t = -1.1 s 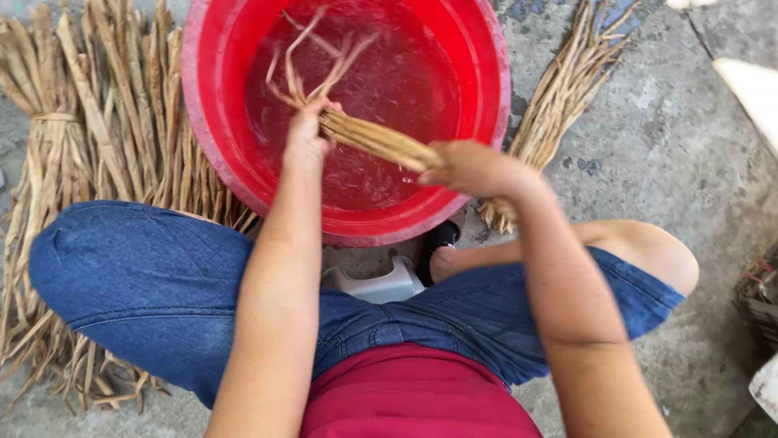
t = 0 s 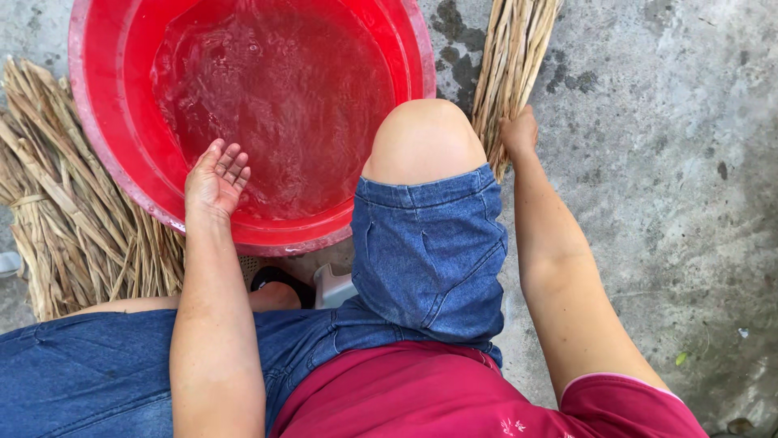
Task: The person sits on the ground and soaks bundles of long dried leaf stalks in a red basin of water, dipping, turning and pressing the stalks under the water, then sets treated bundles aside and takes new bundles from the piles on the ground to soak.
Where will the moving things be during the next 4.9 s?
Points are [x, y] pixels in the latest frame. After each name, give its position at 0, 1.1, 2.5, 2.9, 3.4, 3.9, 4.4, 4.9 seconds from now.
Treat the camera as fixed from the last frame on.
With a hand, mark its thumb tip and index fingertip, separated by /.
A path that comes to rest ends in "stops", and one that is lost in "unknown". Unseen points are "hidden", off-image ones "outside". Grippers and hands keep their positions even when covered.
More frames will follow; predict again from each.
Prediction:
bundle of dried leaf stalks: [515, 67] [419, 6] stops
bundle of dried leaf stalks: hidden hidden outside [8, 243] [223, 81] [248, 30] [270, 71] [275, 86]
left hand: [216, 145]/[220, 140] [211, 173]/[171, 175] outside outside [197, 131]/[185, 85] [168, 56]/[147, 30] [321, 118]/[320, 123] [310, 110]/[326, 112]
right hand: [499, 115]/[516, 105] outside [329, 35]/[306, 4] [294, 30]/outside [258, 83]/[241, 55] [300, 65]/[317, 23] [315, 122]/[316, 111] [281, 129]/[293, 119]

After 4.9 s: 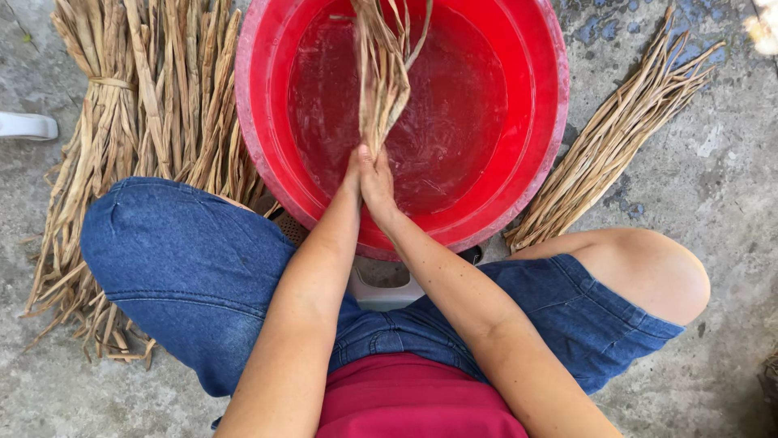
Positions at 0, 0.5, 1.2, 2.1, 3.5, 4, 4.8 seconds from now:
bundle of dried leaf stalks: [379, 97] [374, 98] [384, 108] [377, 111] [398, 131] [373, 136] [407, 123]
left hand: [398, 132]/[406, 137] [367, 118]/[390, 127] [387, 127]/[394, 139] [362, 107]/[386, 112] [375, 129]/[396, 143] [380, 122]/[387, 125] [392, 137]/[396, 155]
right hand: [371, 139]/[379, 132] [364, 139]/[366, 122] [390, 137]/[391, 128] [363, 127]/[372, 121] [382, 132]/[386, 126] [383, 113]/[382, 114] [483, 21]/[447, 25]

